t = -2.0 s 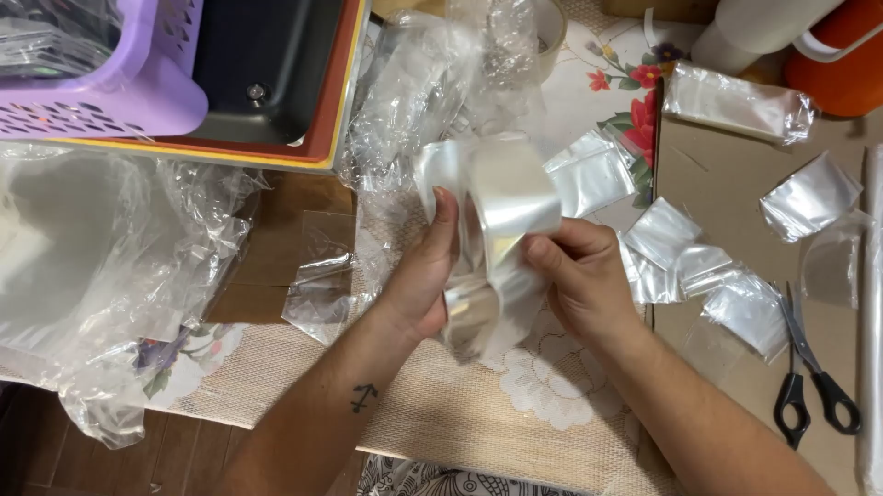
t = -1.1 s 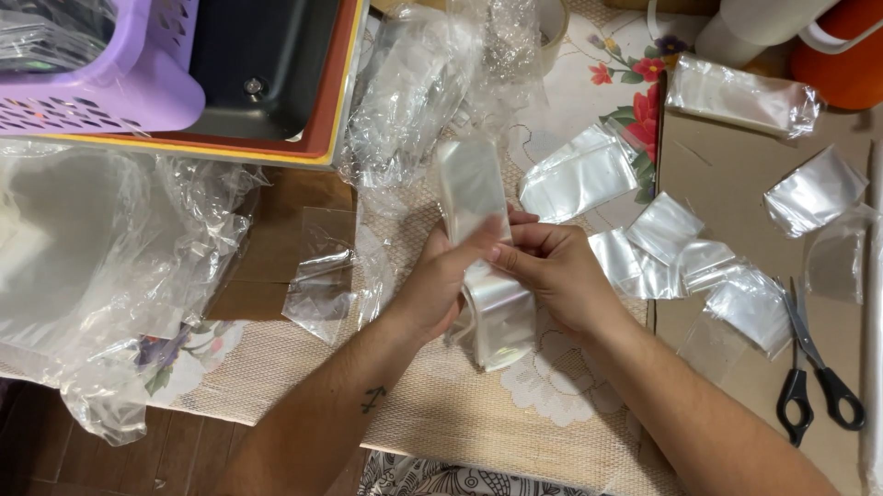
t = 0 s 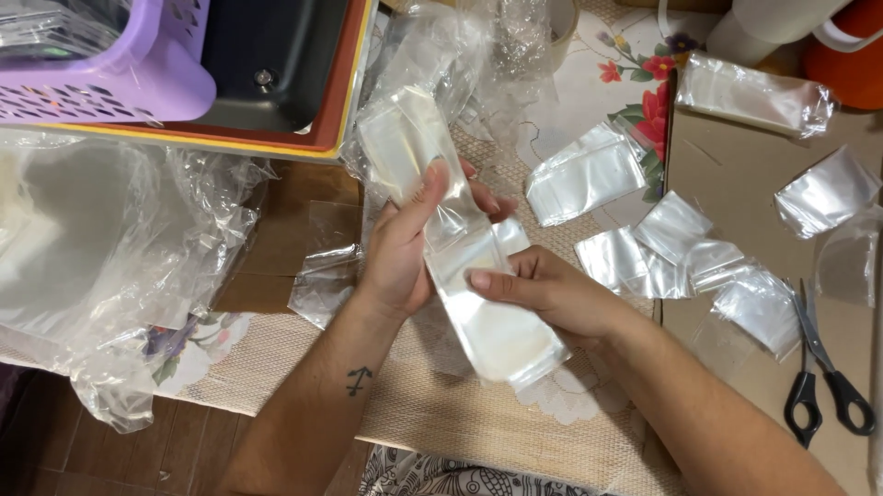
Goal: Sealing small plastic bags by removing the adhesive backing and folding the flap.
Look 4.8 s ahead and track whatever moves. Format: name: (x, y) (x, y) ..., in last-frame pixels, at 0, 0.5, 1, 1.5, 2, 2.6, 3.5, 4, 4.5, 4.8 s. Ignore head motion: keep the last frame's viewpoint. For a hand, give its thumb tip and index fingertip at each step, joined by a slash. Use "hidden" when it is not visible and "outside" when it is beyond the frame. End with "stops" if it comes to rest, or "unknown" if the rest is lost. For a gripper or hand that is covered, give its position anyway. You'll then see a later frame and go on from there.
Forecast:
stack of clear plastic bags: (455, 237) (474, 251) (457, 231) (461, 229) (475, 242) (644, 257) (599, 302) (581, 263) (566, 258) (556, 244)
left hand: (432, 166)/(472, 175) (509, 221)/(505, 204) (450, 177)/(476, 181) (466, 197)/(495, 197) (453, 184)/(489, 181) (652, 307)/(657, 261) (586, 212)/(608, 216) (603, 282)/(623, 291) (582, 269)/(593, 253) (572, 250)/(585, 242)
right hand: (467, 280)/(472, 315) (490, 232)/(508, 196) (523, 311)/(521, 306) (467, 270)/(487, 223) (510, 303)/(499, 315) (563, 328)/(565, 202) (615, 318)/(592, 311) (577, 272)/(626, 231) (630, 283)/(627, 282) (636, 300)/(651, 296)

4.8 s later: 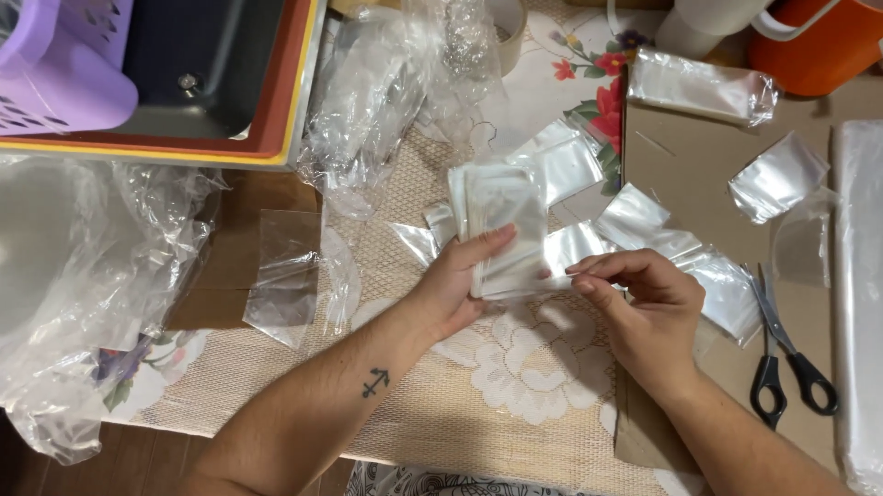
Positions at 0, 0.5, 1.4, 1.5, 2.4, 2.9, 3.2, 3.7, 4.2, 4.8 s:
stack of clear plastic bags: (499, 227) (482, 210) (481, 214) (486, 219) (495, 217) (435, 178) (452, 172) (475, 151) (463, 163) (513, 223)
small clear plastic bag: (531, 273) (497, 339) (515, 347) (515, 347) (515, 347) hidden hidden hidden hidden hidden
small clear plastic bag: hidden hidden hidden hidden (518, 298) (490, 286) (497, 285) (511, 270) (506, 282) (539, 331)
left hand: (511, 231)/(530, 226) (502, 212)/(516, 203) (491, 213)/(520, 219) (491, 216)/(523, 226) (512, 235)/(519, 224) (449, 183)/(476, 178) (470, 195)/(493, 191) (496, 175)/(521, 164) (481, 163)/(509, 167) (532, 232)/(546, 227)
right hand: (573, 275)/(587, 271) (514, 390)/(503, 379) (510, 304)/(508, 294) (517, 304)/(514, 291) (540, 293)/(568, 256) (520, 317)/(524, 311) (576, 345)/(558, 241) (520, 277)/(520, 254) (526, 310)/(530, 283) (554, 371)/(564, 312)

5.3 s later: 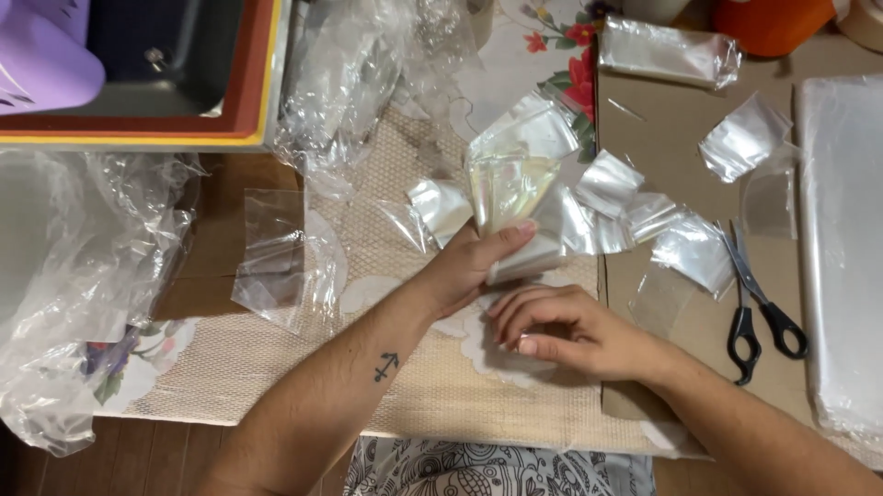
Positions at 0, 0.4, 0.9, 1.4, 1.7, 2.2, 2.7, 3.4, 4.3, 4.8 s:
stack of clear plastic bags: (516, 214) (523, 211) (526, 211) (522, 209) (515, 207) (510, 208) (486, 192) (474, 182) (478, 189) (520, 211)
small clear plastic bag: hidden hidden hidden hidden (541, 230) (535, 232) (517, 287) (517, 300) hidden hidden
left hand: (534, 230)/(547, 217) (540, 237)/(549, 216) (545, 243)/(549, 223) (542, 239)/(551, 222) (535, 216)/(547, 209) (523, 212)/(536, 212) (497, 190)/(531, 209) (484, 182)/(514, 196) (490, 187)/(516, 199) (542, 236)/(549, 228)
right hand: (516, 342)/(506, 349) (556, 233)/(582, 194) (561, 225)/(577, 210) (536, 248)/(563, 220) (559, 233)/(575, 223) (542, 242)/(555, 231) (559, 312)/(553, 312) (551, 329)/(540, 324) (562, 303)/(557, 299) (548, 250)/(562, 231)

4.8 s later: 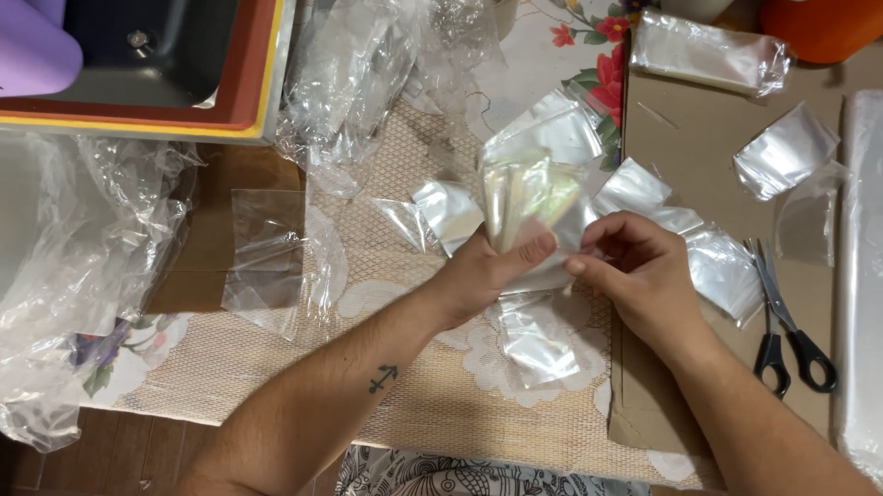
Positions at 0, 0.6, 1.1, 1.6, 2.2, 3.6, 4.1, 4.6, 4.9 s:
stack of clear plastic bags: (535, 220) (506, 203) (505, 206) (529, 218) (502, 201) (505, 201) (534, 224) (523, 209) (499, 196)
left hand: (558, 251)/(565, 240) (536, 216)/(539, 209) (541, 221)/(536, 203) (556, 254)/(553, 239) (536, 204)/(531, 200) (530, 204)/(536, 202) (565, 258)/(561, 238) (553, 219)/(551, 215) (510, 201)/(504, 190)
right hand: (562, 263)/(579, 244) (573, 249)/(580, 232) (579, 263)/(586, 239) (559, 248)/(573, 248) (577, 318)/(565, 325) (558, 291)/(564, 274) (556, 256)/(582, 233) (571, 242)/(588, 226) (582, 312)/(577, 298)

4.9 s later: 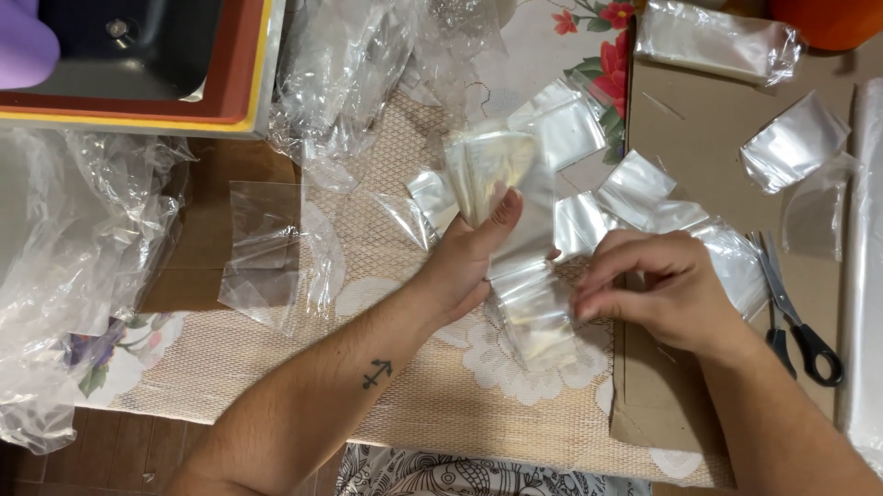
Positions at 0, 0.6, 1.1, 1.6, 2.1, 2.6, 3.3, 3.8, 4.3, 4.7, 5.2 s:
stack of clear plastic bags: (501, 190) (495, 191) (504, 192) (498, 187) (508, 193) (536, 214) (495, 184) (532, 214) (528, 212) (499, 184) (543, 220)
left hand: (512, 196)/(506, 183) (503, 190)/(528, 196) (548, 202)/(538, 187) (512, 185)/(541, 177) (529, 210)/(544, 201) (564, 247)/(570, 242) (523, 184)/(502, 188) (569, 246)/(559, 215) (555, 237)/(549, 221) (537, 183)/(522, 182) (568, 249)/(574, 234)
right hand: (587, 311)/(581, 296) (558, 343)/(553, 331) (535, 289)/(564, 232) (521, 302)/(514, 299) (579, 278)/(587, 277) (542, 266)/(578, 246) (570, 271)/(577, 265) (550, 262)/(576, 237) (571, 242)/(584, 228) (566, 311)/(569, 304) (564, 246)/(598, 224)

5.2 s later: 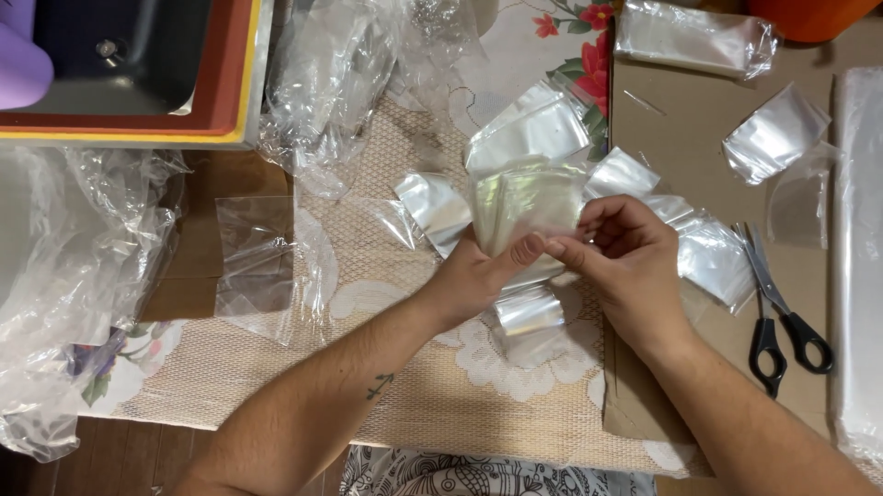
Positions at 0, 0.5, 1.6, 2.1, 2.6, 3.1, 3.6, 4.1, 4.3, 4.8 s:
stack of clear plastic bags: (527, 218) (505, 206) (464, 181) (493, 193) (493, 192) (468, 181) (487, 195) (488, 199) (495, 195) (510, 206)
left hand: (551, 245)/(559, 231) (518, 215)/(513, 204) (489, 177)/(494, 173) (535, 226)/(532, 207) (535, 233)/(532, 204) (518, 188)/(505, 174) (521, 213)/(528, 197) (519, 203)/(526, 198) (535, 211)/(534, 218) (549, 232)/(544, 228)
right hand: (548, 243)/(581, 220) (561, 227)/(579, 215) (525, 320)/(516, 307) (533, 260)/(551, 240) (548, 232)/(556, 237) (554, 286)/(538, 294) (501, 283)/(525, 221) (519, 270)/(545, 203) (506, 270)/(555, 199) (530, 241)/(547, 230)

